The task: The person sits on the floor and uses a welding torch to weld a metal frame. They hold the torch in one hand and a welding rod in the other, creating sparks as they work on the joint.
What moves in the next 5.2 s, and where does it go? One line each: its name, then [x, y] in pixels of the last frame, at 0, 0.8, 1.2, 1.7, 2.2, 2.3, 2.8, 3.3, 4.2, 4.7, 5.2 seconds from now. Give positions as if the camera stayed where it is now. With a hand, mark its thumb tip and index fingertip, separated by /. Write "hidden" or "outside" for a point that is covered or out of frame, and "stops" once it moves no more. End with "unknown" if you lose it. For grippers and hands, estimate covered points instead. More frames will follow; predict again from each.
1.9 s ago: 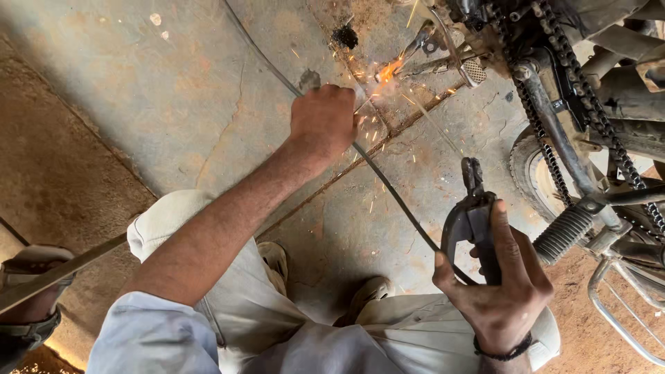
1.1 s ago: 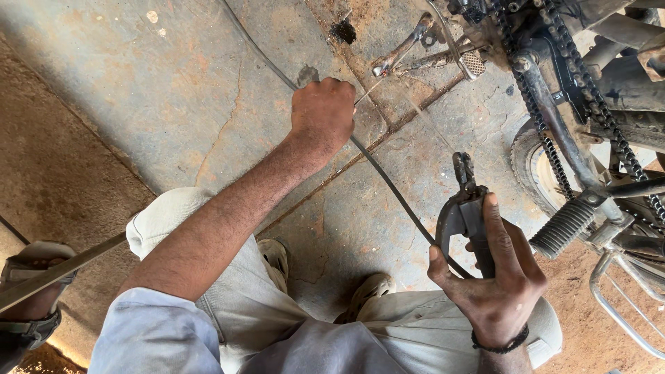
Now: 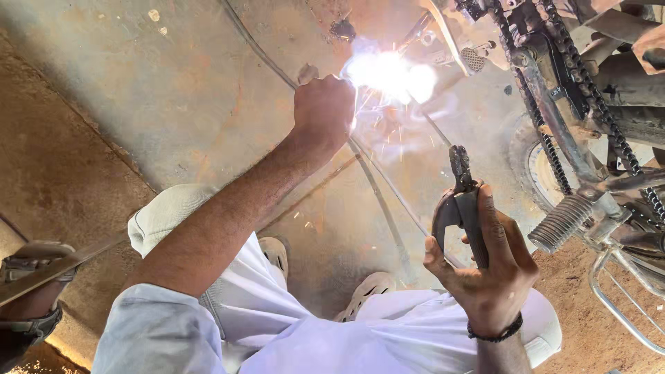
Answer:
thin welding filler rod: [364, 93] [366, 91] [365, 93] [363, 93] [362, 92] [363, 93] [364, 93] [365, 94] hidden hidden [363, 51]
left hand: [337, 110]/[339, 109] [346, 111]/[342, 97] [347, 113]/[342, 106] [346, 112]/[341, 99] [346, 115]/[341, 109] [350, 109]/[343, 101] [349, 114]/[341, 110] [349, 107]/[341, 97] [351, 130]/[348, 126] [343, 163]/[341, 153] [342, 75]/[338, 77]
right hand: [427, 237]/[486, 189] [433, 231]/[487, 185] [433, 230]/[489, 186] [435, 230]/[488, 185] [429, 235]/[487, 188] [433, 232]/[490, 187] [431, 232]/[487, 186] [433, 230]/[489, 184] [434, 229]/[491, 184] [436, 226]/[501, 184] [436, 226]/[499, 185]

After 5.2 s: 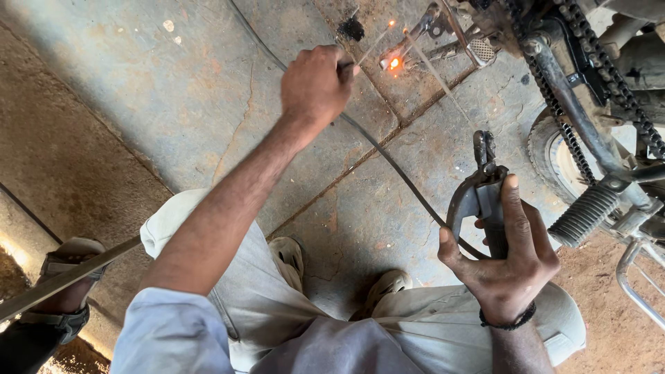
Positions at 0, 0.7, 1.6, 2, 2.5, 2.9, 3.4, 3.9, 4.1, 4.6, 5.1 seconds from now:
black welding electrode holder with cable: [483, 201] [499, 200] [505, 202] [503, 201] [500, 191] [494, 183] [491, 180] [484, 169] [484, 163] [481, 159] [482, 157]
thin welding filler rod: [371, 48] [385, 39] [393, 43] [395, 42] [398, 41] stops
left hand: [351, 73]/[347, 75] [372, 60]/[367, 61] [377, 58]/[374, 62] [377, 56]/[375, 59] [380, 55]/[378, 59] [379, 56]/[377, 62] [383, 57]/[382, 63] [381, 56]/[382, 62] [382, 56]/[382, 60] [379, 54]/[375, 50] [382, 56]/[382, 59]
right hand: [449, 223]/[515, 178] [457, 222]/[532, 180] [461, 224]/[537, 181] [462, 221]/[534, 182] [460, 213]/[530, 175] [451, 205]/[521, 165] [448, 203]/[517, 161] [445, 191]/[510, 149] [444, 187]/[508, 146] [443, 185]/[504, 141] [445, 179]/[507, 139]

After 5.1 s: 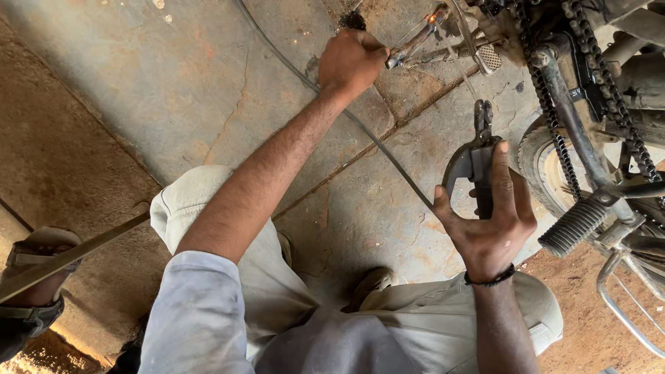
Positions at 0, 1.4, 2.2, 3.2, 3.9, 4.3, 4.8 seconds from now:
black welding electrode holder with cable: [479, 164] [468, 166] [494, 179] [492, 177] [405, 188] [369, 164] [322, 105]
left hand: [382, 53]/[382, 57] [379, 52]/[376, 52] [380, 52]/[383, 54] [385, 51]/[386, 54] [298, 18]/[290, 8] [337, 13]/[333, 12] [309, 68]/[296, 46]
right hand: [440, 183]/[504, 148] [444, 189]/[490, 153] [447, 197]/[521, 160] [447, 196]/[518, 159] [386, 214]/[424, 163] [345, 166]/[360, 120] [275, 117]/[296, 100]

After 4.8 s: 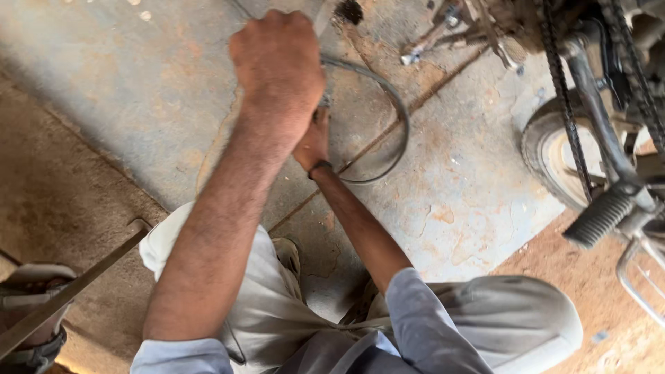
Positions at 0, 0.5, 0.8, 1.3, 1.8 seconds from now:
black welding electrode holder with cable: [321, 102] [313, 95] [296, 95] stops
left hand: [309, 66]/[294, 42] [295, 109]/[290, 92] [294, 103]/[275, 91] [367, 89]/[357, 80] [380, 106]/[372, 94]
right hand: [272, 118]/[292, 98] [274, 116]/[287, 99] [260, 150]/[263, 147] [576, 333]/[533, 212] outside/[6, 308]

